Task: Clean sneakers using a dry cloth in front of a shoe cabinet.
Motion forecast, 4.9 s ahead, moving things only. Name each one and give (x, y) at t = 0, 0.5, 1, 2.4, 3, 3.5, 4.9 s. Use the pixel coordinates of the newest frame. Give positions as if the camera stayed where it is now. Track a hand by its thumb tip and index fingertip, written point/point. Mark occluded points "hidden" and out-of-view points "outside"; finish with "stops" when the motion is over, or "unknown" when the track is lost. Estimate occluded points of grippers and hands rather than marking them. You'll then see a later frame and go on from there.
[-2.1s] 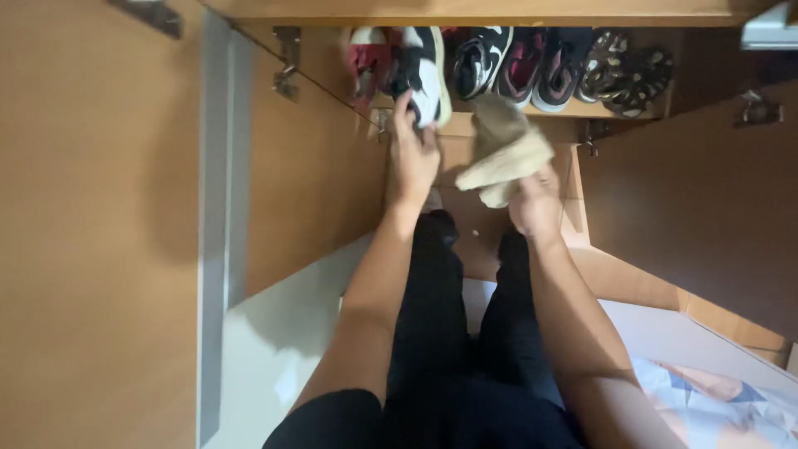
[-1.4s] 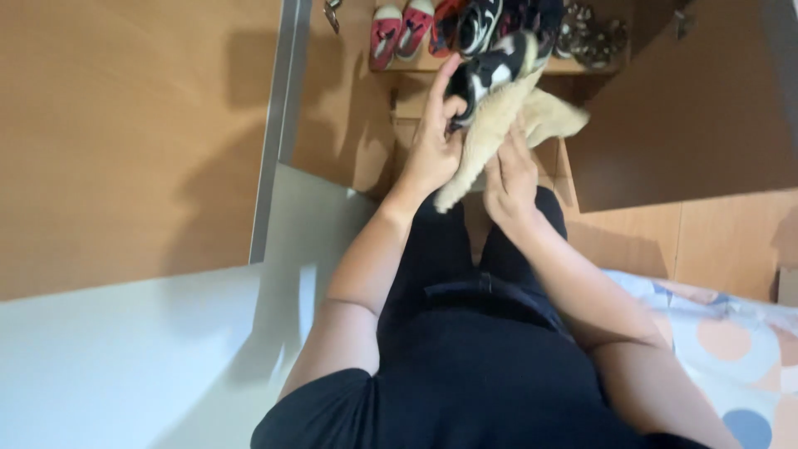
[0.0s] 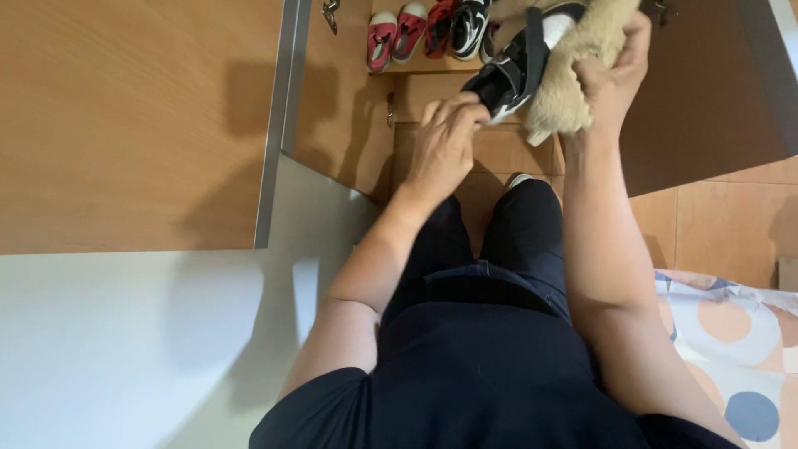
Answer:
black and white sneaker with cream sole: (524, 62) (546, 77) (513, 77) (473, 57) (481, 58) (459, 77) (471, 99)
beige cloth: (576, 69) (598, 76) (581, 77) (499, 123) (493, 131) (547, 94) (540, 70)
left hand: (481, 129)/(487, 116) (487, 134)/(478, 109) (472, 96)/(499, 101) (442, 84)/(464, 74) (457, 90)/(479, 80) (468, 96)/(462, 81) (459, 108)/(462, 91)
right hand: (579, 55)/(607, 19) (592, 79)/(627, 53) (574, 82)/(596, 52) (490, 111)/(504, 90) (480, 113)/(487, 83) (574, 90)/(606, 54) (523, 99)/(516, 85)

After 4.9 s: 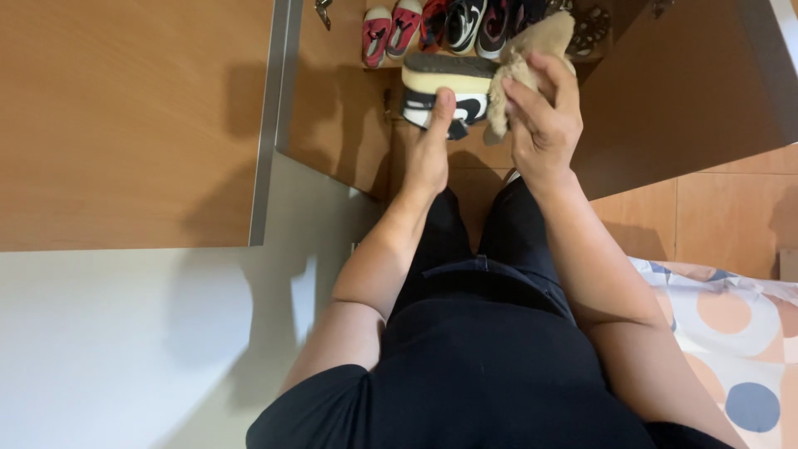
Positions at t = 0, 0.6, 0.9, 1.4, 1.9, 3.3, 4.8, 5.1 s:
beige cloth: (529, 62) (573, 82) (537, 74) (549, 83) (549, 86) (595, 88) (580, 100) (566, 83)
left hand: (450, 104)/(452, 86) (484, 114)/(488, 98) (478, 111)/(482, 88) (471, 115)/(476, 95) (474, 123)/(481, 113) (469, 110)/(475, 118) (433, 106)/(460, 88) (420, 100)/(453, 80)
right hand: (512, 93)/(505, 78) (511, 84)/(506, 75) (552, 78)/(544, 62) (499, 103)/(503, 100) (464, 108)/(457, 103) (519, 96)/(505, 88) (516, 91)/(503, 87) (605, 63)/(606, 48)

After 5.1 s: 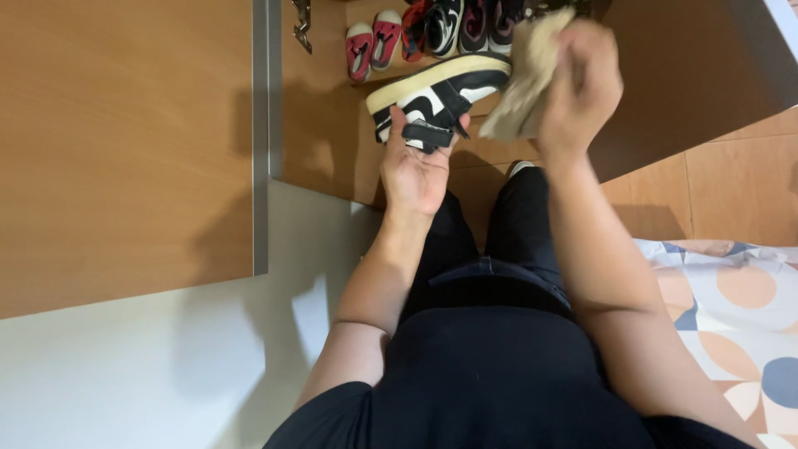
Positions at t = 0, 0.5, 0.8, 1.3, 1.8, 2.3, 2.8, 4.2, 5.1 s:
black and white sneaker with cream sole: (439, 100) (457, 100) (457, 102) (454, 90) (446, 83) (440, 64) (430, 69) (437, 66) (438, 69)
beige cloth: (527, 77) (513, 71) (509, 58) (522, 70) (455, 49) (466, 165) (478, 141) (469, 130) (472, 142)
left hand: (389, 113)/(419, 89) (421, 126)/(481, 126) (478, 138)/(481, 173) (442, 120)/(466, 118) (419, 112)/(453, 125) (397, 103)/(435, 101) (422, 97)/(439, 102) (409, 75)/(434, 78) (410, 68)/(438, 84)
right hand: (562, 52)/(560, 38) (519, 49)/(520, 45) (478, 73)/(466, 61) (486, 103)/(466, 85) (474, 46)/(472, 7) (480, 134)/(472, 120) (486, 99)/(492, 80) (438, 114)/(432, 103) (443, 141)/(441, 131)

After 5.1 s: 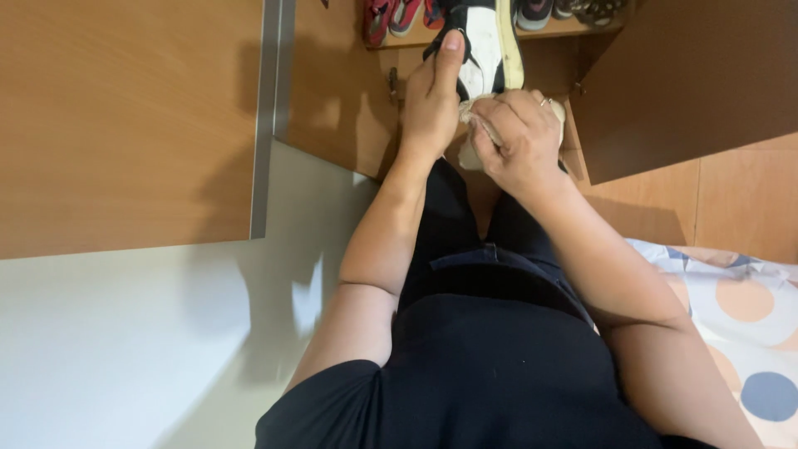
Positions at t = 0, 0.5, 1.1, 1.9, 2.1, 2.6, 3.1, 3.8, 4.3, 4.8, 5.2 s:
black and white sneaker with cream sole: (478, 44) (482, 40) (452, 37) (460, 24) (456, 30) (465, 42) (459, 60) (459, 42) (462, 39) (443, 37) (449, 43)
beige cloth: (505, 125) (526, 121) (536, 97) (526, 86) (500, 62) (506, 95) (552, 107) (489, 78) (485, 76) (491, 108) (511, 126)
left hand: (451, 39)/(474, 61) (461, 66)/(483, 84) (463, 66)/(477, 74) (441, 54)/(462, 70) (443, 70)/(472, 68) (427, 57)/(442, 84) (425, 70)/(453, 63) (431, 72)/(458, 78) (452, 74)/(472, 68) (442, 72)/(450, 55) (443, 86)/(443, 66)
right hand: (474, 121)/(474, 110) (490, 105)/(490, 91) (480, 53)/(477, 34) (500, 110)/(520, 72) (480, 75)/(487, 25) (466, 132)/(454, 129) (607, 55)/(584, 39) (479, 138)/(470, 91) (480, 139)/(471, 57) (475, 135)/(493, 131) (602, 106)/(510, 79)

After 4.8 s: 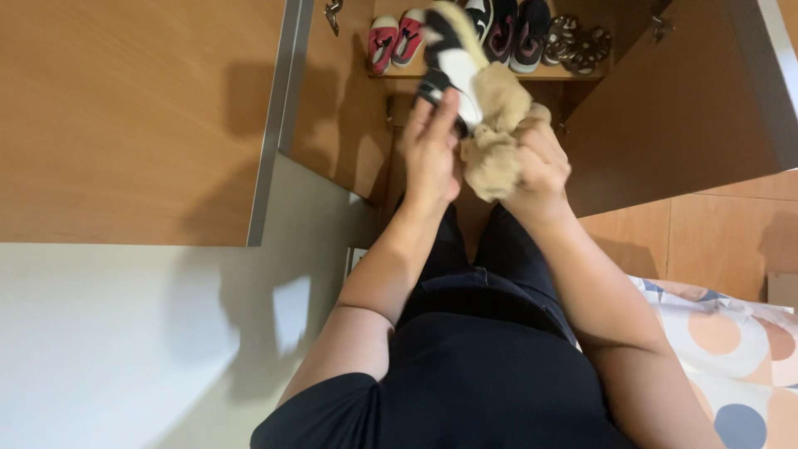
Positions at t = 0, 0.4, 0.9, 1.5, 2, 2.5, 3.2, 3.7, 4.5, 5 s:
black and white sneaker with cream sole: (454, 62) (459, 69) (482, 94) (451, 88) (445, 83) (465, 82) (422, 56) (454, 86) (465, 83) (481, 76)
beige cloth: (496, 131) (517, 149) (557, 115) (533, 100) (521, 97) (554, 108) (497, 156) (485, 107) (520, 135) (493, 135)
left hand: (451, 95)/(458, 80) (451, 108)/(452, 90) (476, 117)/(513, 115) (467, 121)/(491, 111) (455, 119)/(487, 103) (468, 118)/(496, 107) (394, 71)/(430, 55) (466, 111)/(472, 101) (430, 98)/(462, 87) (440, 109)/(499, 101)
right hand: (480, 156)/(498, 153) (604, 135)/(517, 105) (550, 92)/(539, 84) (503, 146)/(498, 119) (484, 146)/(483, 118) (517, 145)/(533, 111) (499, 149)/(494, 142) (496, 121)/(491, 86) (511, 148)/(512, 133) (489, 148)/(477, 131)

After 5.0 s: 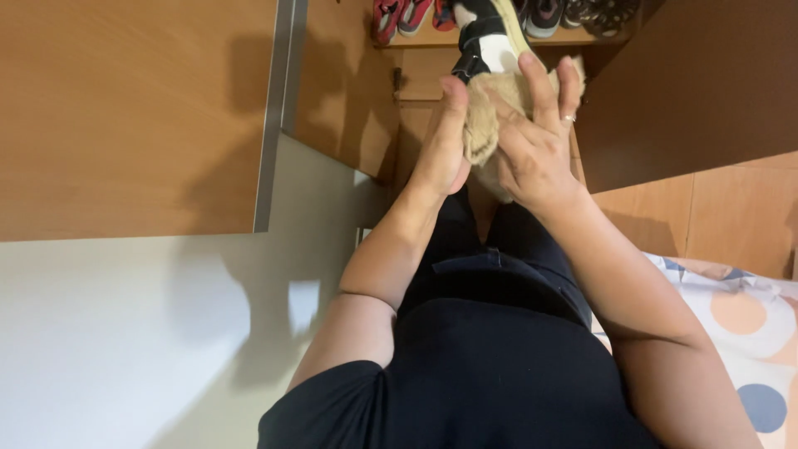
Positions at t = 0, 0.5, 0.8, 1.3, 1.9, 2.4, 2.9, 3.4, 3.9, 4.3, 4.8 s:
black and white sneaker with cream sole: (489, 47) (499, 49) (496, 52) (498, 51) (492, 49) (458, 43) (468, 44) (482, 25) (467, 32) (467, 43) (471, 43)
beige cloth: (501, 112) (513, 129) (511, 126) (503, 111) (505, 116) (517, 149) (561, 84) (496, 135) (489, 124) (495, 131) (501, 113)
left hand: (445, 84)/(508, 75) (444, 89)/(501, 80) (445, 90)/(510, 88) (467, 108)/(501, 91) (449, 94)/(488, 85) (409, 78)/(461, 56) (457, 73)/(471, 72) (478, 68)/(490, 71) (474, 72)/(481, 81) (450, 63)/(465, 62) (476, 66)/(473, 58)
right hand: (498, 126)/(485, 108) (500, 139)/(498, 115) (508, 141)/(500, 105) (497, 120)/(497, 103) (496, 133)/(497, 133) (547, 138)/(541, 119) (564, 101)/(572, 68) (519, 73)/(512, 49) (510, 57)/(507, 41) (514, 132)/(499, 117) (492, 112)/(516, 83)

